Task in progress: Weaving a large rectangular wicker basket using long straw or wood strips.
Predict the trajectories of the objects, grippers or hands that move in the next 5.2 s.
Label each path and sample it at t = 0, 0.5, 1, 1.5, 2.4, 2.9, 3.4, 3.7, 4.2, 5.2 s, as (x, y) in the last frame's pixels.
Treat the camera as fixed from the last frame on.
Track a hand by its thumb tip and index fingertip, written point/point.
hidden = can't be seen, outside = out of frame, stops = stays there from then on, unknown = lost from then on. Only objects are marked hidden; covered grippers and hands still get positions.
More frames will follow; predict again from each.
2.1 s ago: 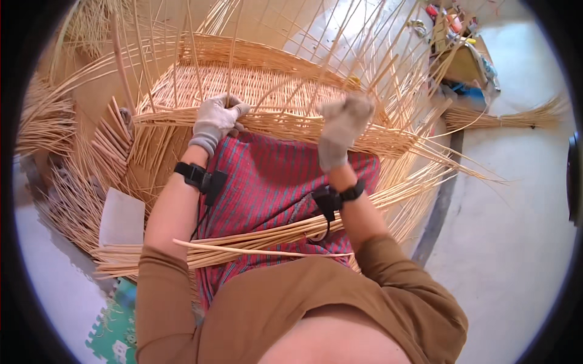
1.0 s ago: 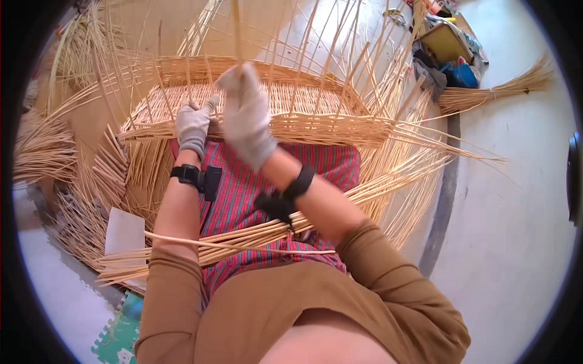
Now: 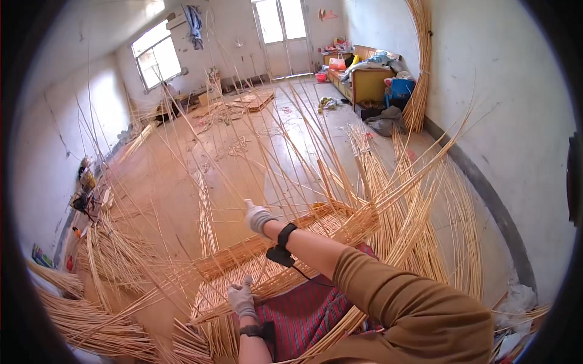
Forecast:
large rectangular wicker basket: (282, 259) (279, 259) (271, 260) (271, 260) (283, 259) (278, 259) (275, 256) (281, 256) (291, 252) (295, 254)
long wicker strip: (244, 196) (343, 224) (261, 224) (325, 223) (364, 198) (281, 196) (301, 202) (352, 197) (383, 192) (398, 180)
left hand: (248, 276)/(240, 288) (236, 275)/(234, 280) (273, 267)/(276, 276) (277, 267)/(275, 277) (296, 248)/(292, 251) (297, 251)/(299, 258) (297, 250)/(298, 259) (296, 243)/(279, 247) (323, 234)/(317, 234) (324, 223)/(317, 231)
right hand: (246, 207)/(247, 200) (324, 236)/(324, 231) (253, 219)/(249, 210) (311, 221)/(305, 225) (346, 219)/(350, 208) (290, 204)/(283, 188) (309, 190)/(301, 201) (344, 211)/(337, 224) (363, 205)/(365, 200) (382, 195)/(374, 198)

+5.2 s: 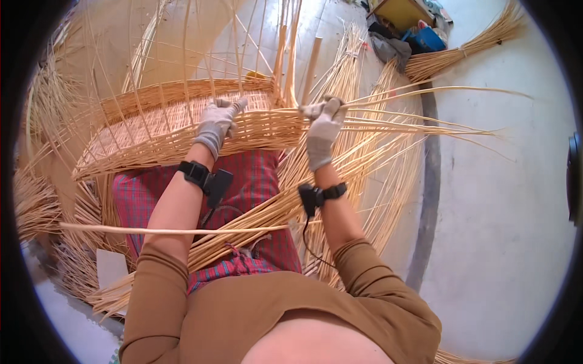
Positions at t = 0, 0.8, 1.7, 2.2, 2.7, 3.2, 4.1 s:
large rectangular wicker basket: (193, 126) (193, 124) (182, 135) (159, 136) (167, 134) (166, 136) (102, 188)
long wicker strip: (369, 101) (305, 22) hidden hidden hidden hidden hidden
left hand: (245, 98)/(234, 105) (282, 101)/(280, 106) (80, 174)/(87, 180) (81, 180)/(89, 182) (85, 178)/(92, 178) (94, 174)/(93, 172) (122, 252)/(116, 243)
right hand: (337, 105)/(324, 101) (306, 29)/(309, 6) (333, 93)/(347, 92) (309, 85)/(325, 72) (129, 90)/(119, 97) (97, 116)/(104, 103) (167, 253)/(162, 232)

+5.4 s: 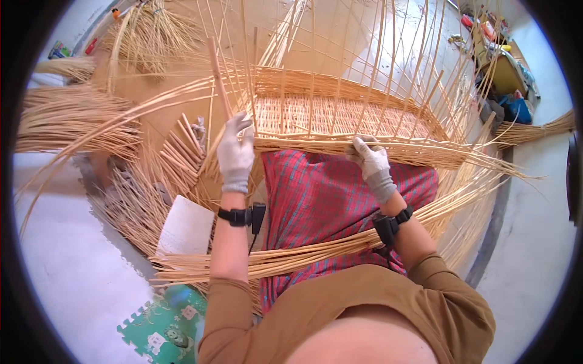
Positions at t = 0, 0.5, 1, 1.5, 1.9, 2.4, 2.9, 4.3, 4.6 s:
large rectangular wicker basket: (344, 118) (338, 120) (345, 120) (343, 121) (355, 123) (360, 123) (364, 126) (367, 124) (383, 126)
long wicker strip: (387, 142) (385, 131) (275, 29) (384, 120) (400, 143) (302, 36) (412, 143) (435, 126) (442, 148)
left hand: (245, 131)/(238, 120) (270, 132)/(262, 130) (267, 123)/(260, 128) (276, 126)/(261, 131) (273, 117)/(262, 115) (307, 123)/(301, 133) (312, 125)/(309, 124) (350, 114)/(330, 109) (345, 106)/(332, 98)
right hand: (358, 138)/(355, 138) (355, 125)/(356, 127) (259, 39)/(272, 20) (367, 125)/(350, 129) (375, 134)/(383, 133) (304, 56)/(300, 22) (393, 137)/(393, 134) (411, 133)/(408, 129) (424, 139)/(428, 139)

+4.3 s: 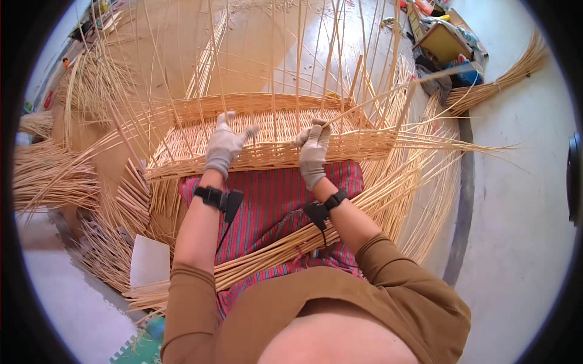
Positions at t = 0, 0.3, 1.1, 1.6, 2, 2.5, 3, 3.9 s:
large rectangular wicker basket: (269, 132) (276, 131) (271, 132) (278, 132) (277, 132) (277, 133) (291, 132) (274, 134)
long wicker strip: (346, 113) (365, 134) (380, 132) (385, 138) (354, 82) (402, 136) (415, 145) hidden
left hand: (250, 128)/(234, 128) (239, 122)/(229, 118) (280, 137)/(277, 136) (274, 126)/(266, 131) (313, 132)/(301, 133) (314, 133)/(302, 134) (332, 121)/(328, 115) (330, 135)/(323, 122)
right hand: (312, 128)/(309, 125) (331, 130)/(338, 128) (357, 126)/(359, 119) (362, 136)/(357, 136) (351, 100)/(356, 88) (385, 129)/(383, 125) (397, 140)/(397, 137) (360, 125)/(361, 128)

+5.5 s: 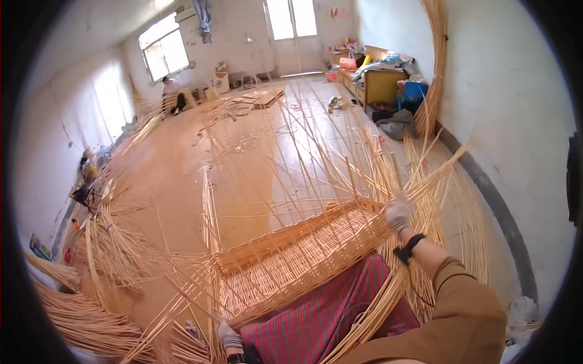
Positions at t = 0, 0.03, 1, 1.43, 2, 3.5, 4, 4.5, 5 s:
large rectangular wicker basket: (301, 259) (300, 261) (278, 275) (277, 277) (273, 299) (276, 278) (276, 278) (269, 275) (254, 279)
left hand: (221, 313)/(218, 312) (222, 314)/(219, 313) (221, 312)/(215, 314) (271, 304)/(263, 285) (271, 308)/(262, 296) (193, 339)/(188, 338) (184, 340)/(186, 330) (216, 329)/(215, 320) (192, 307)/(211, 317)
right hand: (385, 202)/(392, 188) (374, 209)/(380, 194) (273, 290)/(259, 277) (252, 277)/(250, 273) (255, 284)/(251, 273) outside outside outside outside

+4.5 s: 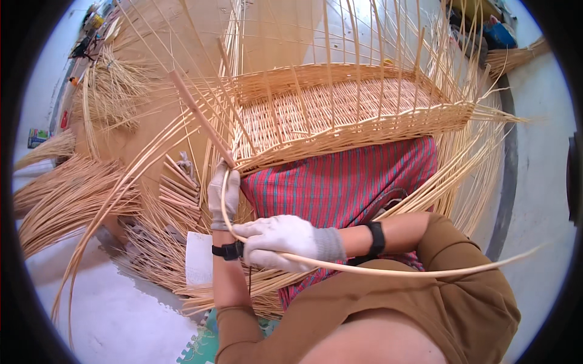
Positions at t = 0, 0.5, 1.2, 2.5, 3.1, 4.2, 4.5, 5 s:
large rectangular wicker basket: (342, 112) (324, 111) (316, 117) (307, 122) (329, 111) (327, 115) (335, 109) (345, 109)
long wicker strip: (310, 261) (317, 256) (356, 118) (347, 121) (353, 136) (380, 100) (405, 117) (257, 24)
left hand: (230, 171)/(230, 157) (205, 139)/(228, 153) (195, 147)/(227, 151) (253, 155)/(239, 157) (247, 141)/(233, 158) (269, 135)/(261, 136) (283, 135)/(271, 145) (282, 134)/(270, 146)
right hand: (254, 263)/(255, 259) (278, 251)/(279, 247) (316, 125)/(320, 134) (352, 117)/(344, 142) (347, 120)/(329, 134) (360, 113)/(360, 103) (375, 114)/(380, 106) (247, 42)/(256, 14)

